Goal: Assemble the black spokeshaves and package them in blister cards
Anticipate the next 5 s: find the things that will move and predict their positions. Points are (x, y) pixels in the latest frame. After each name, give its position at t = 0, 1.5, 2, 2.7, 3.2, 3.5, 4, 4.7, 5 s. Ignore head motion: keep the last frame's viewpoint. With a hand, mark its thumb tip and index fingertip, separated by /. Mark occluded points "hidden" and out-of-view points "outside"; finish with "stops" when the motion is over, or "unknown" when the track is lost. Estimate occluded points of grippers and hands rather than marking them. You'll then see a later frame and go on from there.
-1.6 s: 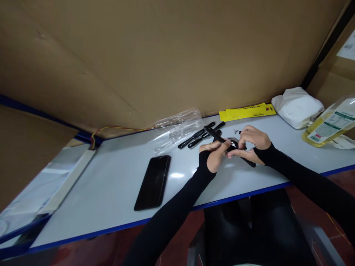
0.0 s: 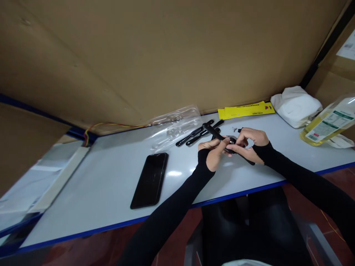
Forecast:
right hand: (226, 148)/(239, 148) (231, 150)/(246, 152) (237, 155)/(241, 149) (235, 148)/(241, 144) (233, 155)/(236, 154) (232, 152)/(245, 151) (231, 155)/(243, 152) (231, 150)/(242, 149) (232, 150)/(237, 143)

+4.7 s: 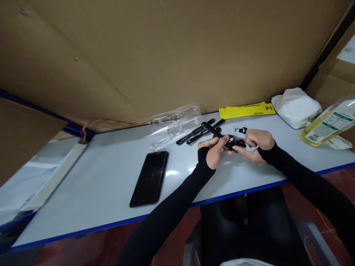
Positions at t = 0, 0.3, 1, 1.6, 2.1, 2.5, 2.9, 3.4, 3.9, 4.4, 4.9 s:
black spokeshave: (230, 143) (231, 143) (229, 142) (230, 143) (230, 143) (229, 139) (232, 136) (240, 136) (233, 124) (225, 136) (222, 146)
clear plastic blister tray: hidden hidden hidden hidden hidden hidden (169, 123) (177, 116) (198, 126) (228, 141) (228, 154)
left hand: (231, 135)/(228, 138) (231, 135)/(227, 139) (230, 135)/(228, 138) (229, 136)/(228, 140) (230, 135)/(229, 140) (229, 133)/(231, 136) (223, 125)/(223, 128) (162, 125)/(162, 121) unknown
right hand: (233, 149)/(244, 148) (233, 149)/(239, 142) (234, 150)/(235, 139) (235, 150)/(232, 139) (233, 143)/(235, 144) (232, 137)/(238, 142) (232, 130)/(233, 136) (232, 127)/(239, 134) (234, 132)/(234, 122) (230, 143)/(222, 139) (246, 123)/(247, 122)

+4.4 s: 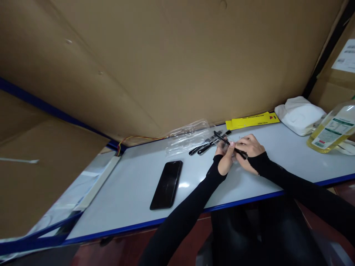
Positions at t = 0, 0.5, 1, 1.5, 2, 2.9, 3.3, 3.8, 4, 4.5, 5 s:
black spokeshave: (230, 146) (228, 155) (221, 156) (223, 157) (223, 162) (219, 168) (220, 168) (219, 170) stops
clear plastic blister tray: (232, 150) (231, 161) (221, 161) (222, 160) (221, 166) (215, 173) stops
yellow backing card: (253, 121) (253, 121) (253, 121) (253, 121) (251, 121) (257, 118) (256, 121) (258, 120) (258, 120) stops
left hand: (236, 141)/(227, 138) (232, 148)/(229, 140) (228, 153)/(226, 141) (229, 152)/(227, 141) (231, 154)/(232, 148) (229, 165)/(233, 158) (230, 165)/(234, 158) (229, 167)/(234, 161) (229, 166)/(234, 159) (228, 164)/(234, 157) (226, 166)/(235, 158)
right hand: (236, 152)/(228, 149) (250, 133)/(251, 132) (244, 143)/(244, 137) (245, 140)/(245, 137) (254, 124)/(249, 120) (247, 120)/(238, 120) (247, 123)/(239, 122) (247, 121)/(240, 121) (246, 122)/(237, 122) (247, 121)/(238, 120) (248, 118)/(240, 117)

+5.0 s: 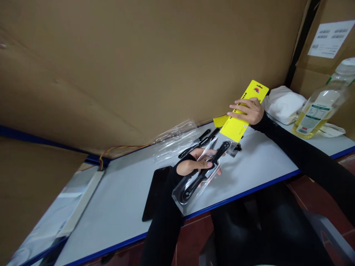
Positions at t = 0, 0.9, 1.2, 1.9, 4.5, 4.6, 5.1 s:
yellow backing card: (245, 112) (236, 123) (225, 130) (216, 127) (96, 203) stops
black spokeshave: (204, 143) (204, 143) (204, 143) (204, 143) (204, 143) (199, 153) (205, 140)
left hand: (215, 165)/(224, 155) (218, 163)/(223, 156) (212, 149)/(222, 146) (196, 134)/(201, 129) (205, 153)/(207, 148) (204, 151)/(205, 145) (211, 140)/(213, 139)
right hand: (235, 113)/(226, 113) (227, 127)/(217, 127) (237, 119)/(233, 105) (236, 113)/(241, 106) (231, 134)/(232, 129) (231, 141)/(229, 132) (226, 149)/(230, 142)

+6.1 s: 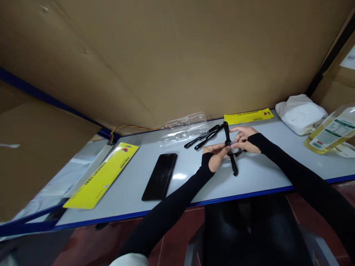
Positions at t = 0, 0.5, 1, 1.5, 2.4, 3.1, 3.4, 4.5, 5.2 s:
black spokeshave: (230, 149) (224, 144) (221, 141) (221, 142) (218, 149) (218, 149) (219, 150) (221, 147) (224, 145)
small steel blade: (232, 147) (224, 140) (223, 141) (223, 141) (220, 147) (220, 147) (221, 148) (223, 146) (224, 142)
small black cap iron: (247, 147) (247, 147) (247, 147) (247, 147) (247, 147) (247, 147) (253, 145) (238, 134) (229, 141)
left hand: (233, 146)/(229, 145) (225, 141)/(218, 142) (224, 139)/(215, 142) (224, 138)/(214, 143) (218, 144)/(215, 145) (218, 144)/(214, 146) (219, 145)/(214, 145) (223, 144)/(216, 144) (224, 141)/(221, 145)
right hand: (229, 147)/(228, 135) (225, 143)/(224, 141) (225, 141)/(223, 142) (225, 141)/(224, 142) (250, 121)/(251, 121) (241, 140)/(242, 135) (241, 138)/(243, 137) (234, 135)/(235, 135) (223, 143)/(229, 144)

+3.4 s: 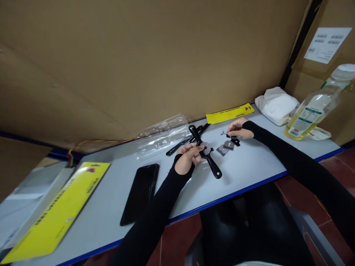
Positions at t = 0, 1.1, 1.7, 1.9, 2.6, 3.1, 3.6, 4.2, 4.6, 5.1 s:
black spokeshave: (205, 151) (206, 148) (209, 145) (208, 146) (205, 146) (206, 146) (205, 145) (198, 145) (189, 144) (194, 146)
small black cap iron: (235, 141) (220, 132) (209, 143) (207, 146) (206, 145) (208, 145) (206, 144) (200, 144) (190, 143) (195, 145)
left hand: (204, 146)/(199, 147) (207, 144)/(201, 146) (207, 142)/(206, 145) (207, 142)/(204, 145) (207, 140)/(202, 145) (206, 140)/(203, 139) (207, 140)/(202, 140) (198, 139)/(192, 139) (188, 138)/(186, 139) (195, 139)/(192, 139)
right hand: (226, 135)/(228, 134) (218, 133)/(219, 133) (207, 143)/(215, 144) (207, 146)/(214, 143) (207, 149)/(210, 142) (206, 150)/(209, 141) (206, 150)/(209, 142) (214, 139)/(215, 139) (231, 136)/(229, 132) (232, 134)/(230, 134)

